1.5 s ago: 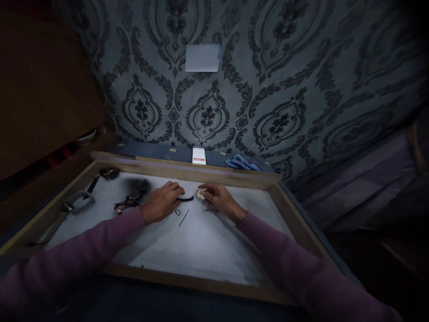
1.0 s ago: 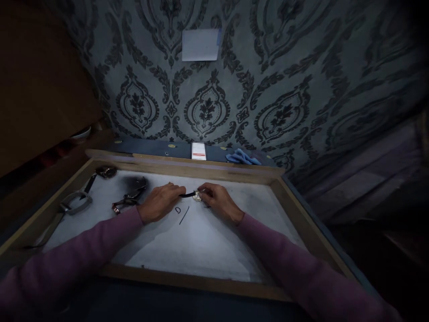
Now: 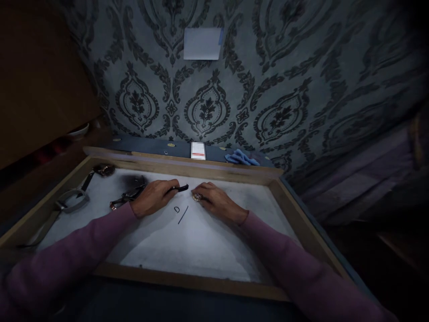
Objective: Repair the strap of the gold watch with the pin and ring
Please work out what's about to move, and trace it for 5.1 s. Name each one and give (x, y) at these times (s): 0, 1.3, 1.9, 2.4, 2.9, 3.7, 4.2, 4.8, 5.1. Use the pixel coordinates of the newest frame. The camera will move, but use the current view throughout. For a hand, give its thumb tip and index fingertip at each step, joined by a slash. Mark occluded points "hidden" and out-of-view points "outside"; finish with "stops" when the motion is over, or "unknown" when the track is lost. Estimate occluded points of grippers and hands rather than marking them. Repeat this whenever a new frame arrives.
gold watch case: (197, 196) (199, 201) (200, 201) (200, 204) (198, 204) stops
black watch strap with gold buckle: (180, 189) (182, 193) (181, 198) (182, 202) (179, 200) stops
left hand: (177, 191)/(179, 193) (189, 195)/(190, 200) (189, 201)/(193, 205) (189, 206)/(192, 211) (190, 204)/(189, 210) (187, 204)/(189, 207) (188, 206)/(191, 208) stops
right hand: (199, 199)/(190, 195) (200, 202)/(198, 200) (200, 202)/(198, 199) (200, 204)/(195, 201) (201, 203)/(196, 201) (199, 203)/(195, 201) stops

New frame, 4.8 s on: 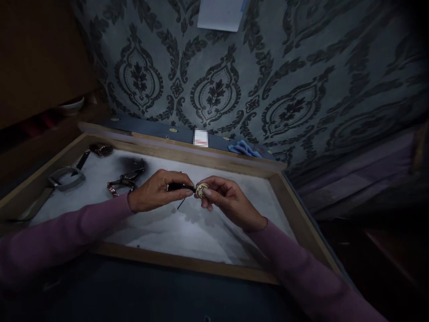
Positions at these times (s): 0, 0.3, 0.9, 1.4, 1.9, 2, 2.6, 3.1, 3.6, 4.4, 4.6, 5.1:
gold watch case: (201, 191) (201, 191) (201, 190) (198, 191) (197, 192) (197, 192) (197, 191) (190, 204) (189, 207) (193, 207) stops
black watch strap with gold buckle: (180, 186) (180, 187) (179, 183) (176, 186) (176, 189) (175, 189) (175, 187) (170, 176) stops
left hand: (193, 192)/(194, 195) (193, 193)/(193, 196) (191, 187)/(191, 191) (191, 190)/(187, 196) (188, 192)/(186, 198) (188, 191)/(185, 197) (184, 189)/(182, 195) (178, 187)/(175, 190) (181, 191)/(182, 189) (195, 211)/(196, 208) (197, 210)/(196, 206) (197, 197)/(204, 193)
right hand: (202, 191)/(198, 188) (202, 191)/(197, 189) (202, 191)/(198, 188) (197, 193)/(196, 191) (194, 195)/(193, 192) (194, 195)/(193, 192) (194, 194)/(193, 192) (186, 204)/(188, 202) (192, 204)/(191, 203) (214, 198)/(213, 200) (215, 198)/(214, 200) (209, 196)/(208, 198)

